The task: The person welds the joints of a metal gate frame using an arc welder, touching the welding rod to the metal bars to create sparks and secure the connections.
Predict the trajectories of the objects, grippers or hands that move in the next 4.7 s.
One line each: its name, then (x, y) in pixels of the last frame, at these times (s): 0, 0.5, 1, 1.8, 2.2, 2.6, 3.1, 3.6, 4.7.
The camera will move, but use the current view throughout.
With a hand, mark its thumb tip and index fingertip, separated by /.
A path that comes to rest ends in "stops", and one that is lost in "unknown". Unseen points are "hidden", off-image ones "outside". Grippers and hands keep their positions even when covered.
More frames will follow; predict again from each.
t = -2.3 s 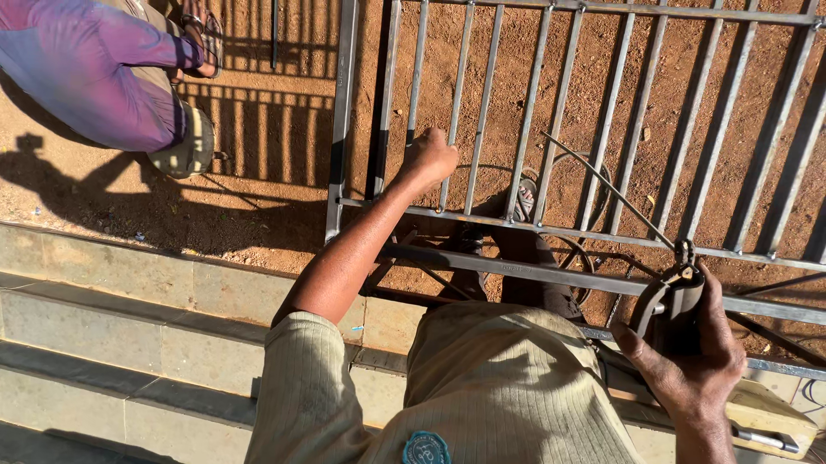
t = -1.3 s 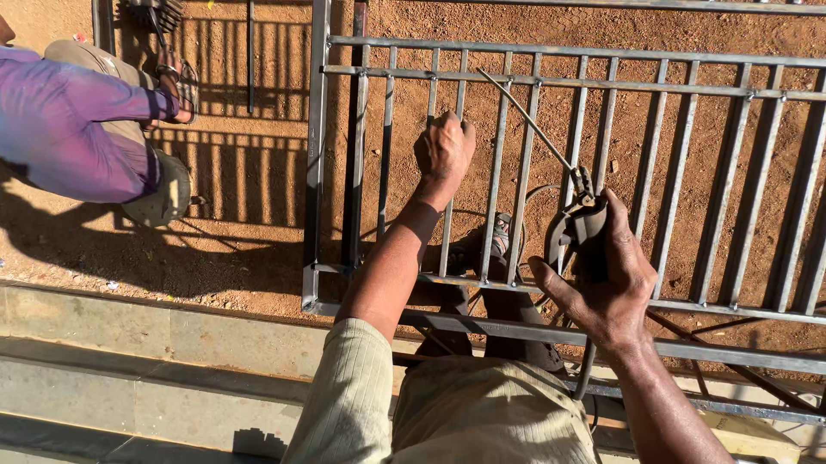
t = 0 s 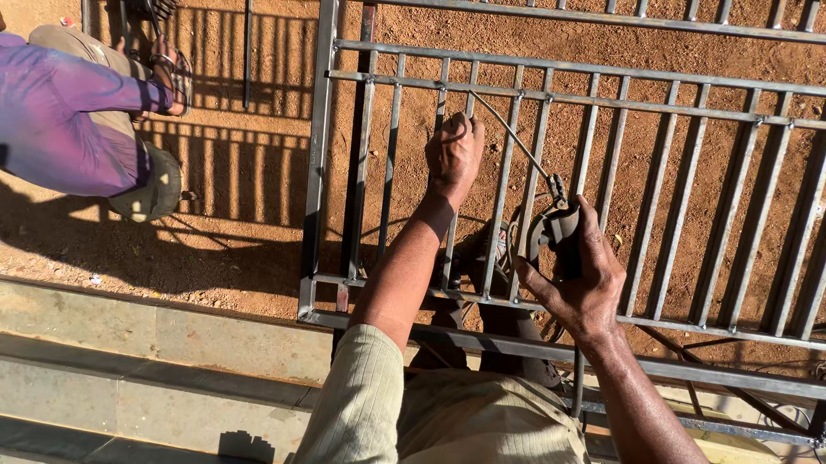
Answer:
black electrode holder with welding rod: (561, 236) (560, 235) (559, 237) (650, 338) (650, 406) (664, 437) (615, 435) (570, 453) (533, 444)
left hand: (474, 119)/(468, 122) (476, 125)/(472, 124) (478, 127)/(476, 125) (455, 220)/(455, 225) (464, 198)/(464, 214) (458, 207)/(458, 207) (454, 195)/(453, 189) (486, 182)/(489, 164) (496, 188)/(477, 197)
right hand: (519, 260)/(582, 196) (517, 260)/(580, 196) (518, 261)/(581, 198) (592, 350)/(669, 304) (595, 408)/(668, 372) (618, 450)/(682, 403) (570, 458)/(634, 408) (526, 459)/(594, 427) (495, 455)/(562, 426)

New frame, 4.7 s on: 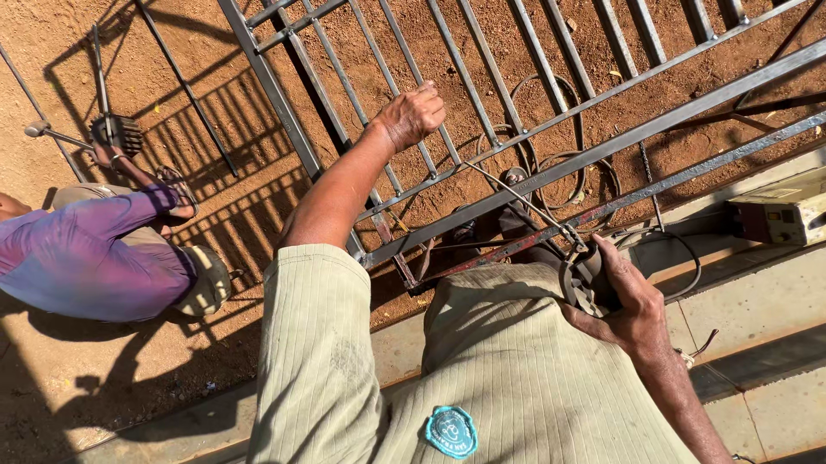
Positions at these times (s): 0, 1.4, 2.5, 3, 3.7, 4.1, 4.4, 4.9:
black electrode holder with welding rod: (589, 273) (580, 274) (602, 269) (615, 263) (786, 155) (767, 72) outside (631, 6)
left hand: (435, 98)/(426, 116) (437, 100)/(428, 116) (438, 101)/(426, 118) (434, 125)/(427, 135) (419, 71)/(416, 60) (487, 47)/(479, 65) (459, 33)/(475, 60) (479, 29)/(481, 38)
right hand: (565, 307)/(600, 238) (555, 304)/(589, 239) (564, 294)/(617, 233) (572, 286)/(634, 227) (721, 187)/(770, 139) (713, 127)/(781, 11) (777, 6)/outside (600, 68)/outside

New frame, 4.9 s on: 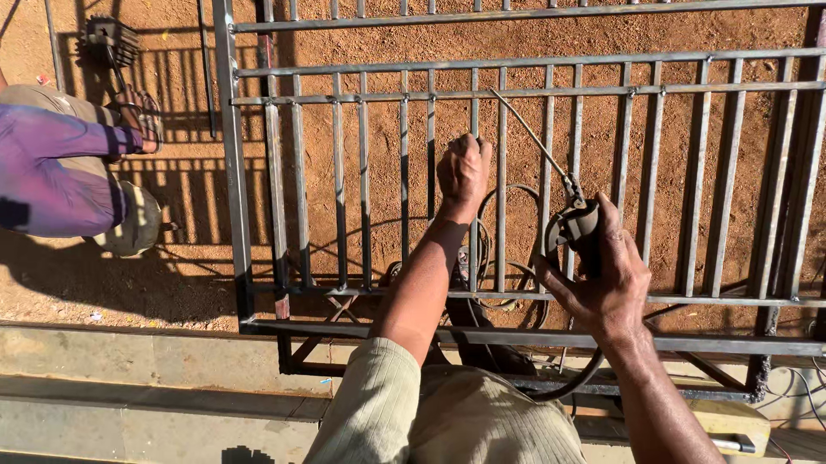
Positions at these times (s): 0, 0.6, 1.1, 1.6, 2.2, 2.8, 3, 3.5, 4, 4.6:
black electrode holder with welding rod: (581, 233) (561, 229) (558, 227) (559, 225) (565, 224) (652, 254) (678, 266) (710, 309) (707, 408) (554, 458)
left hand: (482, 138)/(480, 147) (480, 143)/(482, 152) (483, 143)/(483, 149) (481, 144)/(480, 150) (487, 144)/(483, 150) (486, 179)/(471, 171) (480, 223)/(470, 215) (479, 218)/(471, 204) (474, 216)/(464, 220) (471, 205)/(472, 183)
right hand: (538, 260)/(605, 194) (523, 256)/(580, 191) (521, 256)/(576, 191) (522, 258)/(577, 189) (527, 257)/(583, 190) (592, 270)/(677, 212) (614, 277)/(702, 232) (639, 321)/(731, 277) (650, 424)/(728, 378) (509, 458)/(582, 430)

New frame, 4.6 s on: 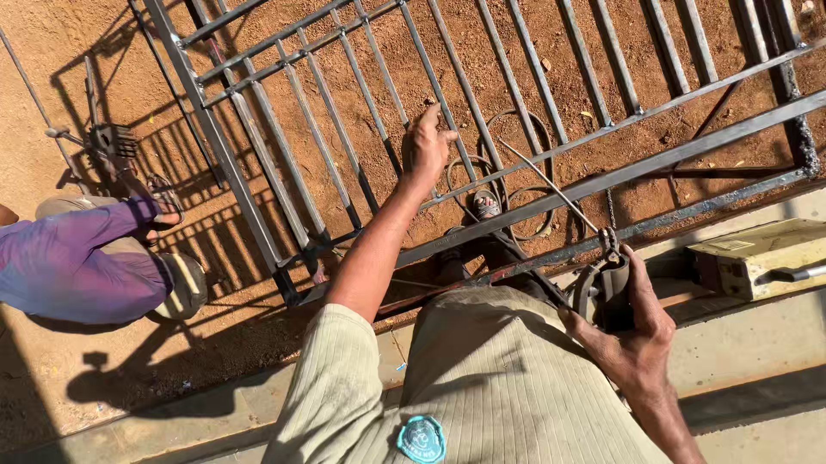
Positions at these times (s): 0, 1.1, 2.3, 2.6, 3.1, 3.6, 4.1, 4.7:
black electrode holder with welding rod: (609, 286) (528, 323) (541, 307) (542, 308) (539, 308) (538, 307) (554, 321) (570, 312)
left hand: (446, 124)/(438, 103) (418, 139)/(430, 144) (451, 104)/(456, 109) (452, 104)/(458, 110) (452, 107)/(458, 113) (454, 108)/(459, 113) (453, 111)/(460, 116) (458, 137)/(451, 144)
right hand: (568, 310)/(623, 245) (503, 346)/(546, 291) (507, 327)/(561, 280) (508, 326)/(561, 278) (507, 326)/(559, 280) (506, 327)/(557, 279) (515, 331)/(579, 293) (527, 323)/(592, 285)

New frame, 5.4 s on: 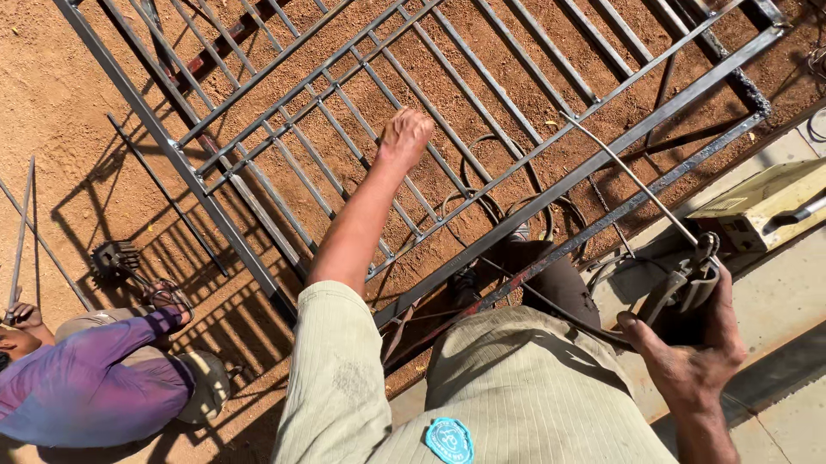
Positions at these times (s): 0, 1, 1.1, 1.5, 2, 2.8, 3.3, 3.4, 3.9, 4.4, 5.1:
black electrode holder with welding rod: (688, 296) (733, 134) (735, 135) (762, 117) outside (542, 73) (517, 86) (518, 88) (517, 90) (510, 95) (513, 96)
left hand: (413, 130)/(415, 139) (459, 174)/(470, 178) (459, 176)/(472, 182) (452, 166)/(461, 167) (437, 118)/(433, 129) stops
right hand: (627, 314)/(700, 268) (699, 186)/(731, 99) (699, 187)/(733, 98) (726, 171)/(746, 81) (781, 90)/outside (535, 126)/(522, 35) (518, 136)/(500, 48) (518, 138)/(501, 50) (519, 137)/(500, 54) (511, 142)/(492, 57) (510, 143)/(498, 61)

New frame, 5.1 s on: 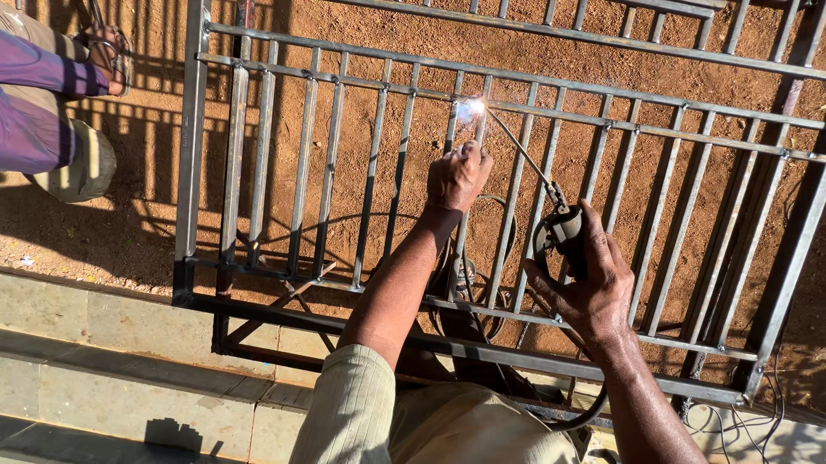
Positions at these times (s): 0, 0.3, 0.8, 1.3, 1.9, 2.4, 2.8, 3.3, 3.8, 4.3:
black electrode holder with welding rod: (565, 237) (569, 239) (652, 288) (747, 351) (778, 444) (571, 461) (505, 444) (491, 442) (487, 436) (487, 432)
left hand: (483, 152)/(476, 155) (481, 152)/(476, 158) (480, 154)/(472, 153) (462, 247)/(462, 252) (454, 230)/(455, 234) (452, 206)/(457, 200) (467, 188)/(492, 168) (490, 188)/(471, 195) stops
right hand: (526, 264)/(585, 202) (530, 267)/(589, 206) (594, 299)/(682, 248) (675, 347)/(772, 323) (709, 435)/(795, 413) outside/(595, 434) (466, 444)/(539, 425) (453, 442)/(523, 424) (450, 436)/(518, 415) (449, 434)/(518, 412)

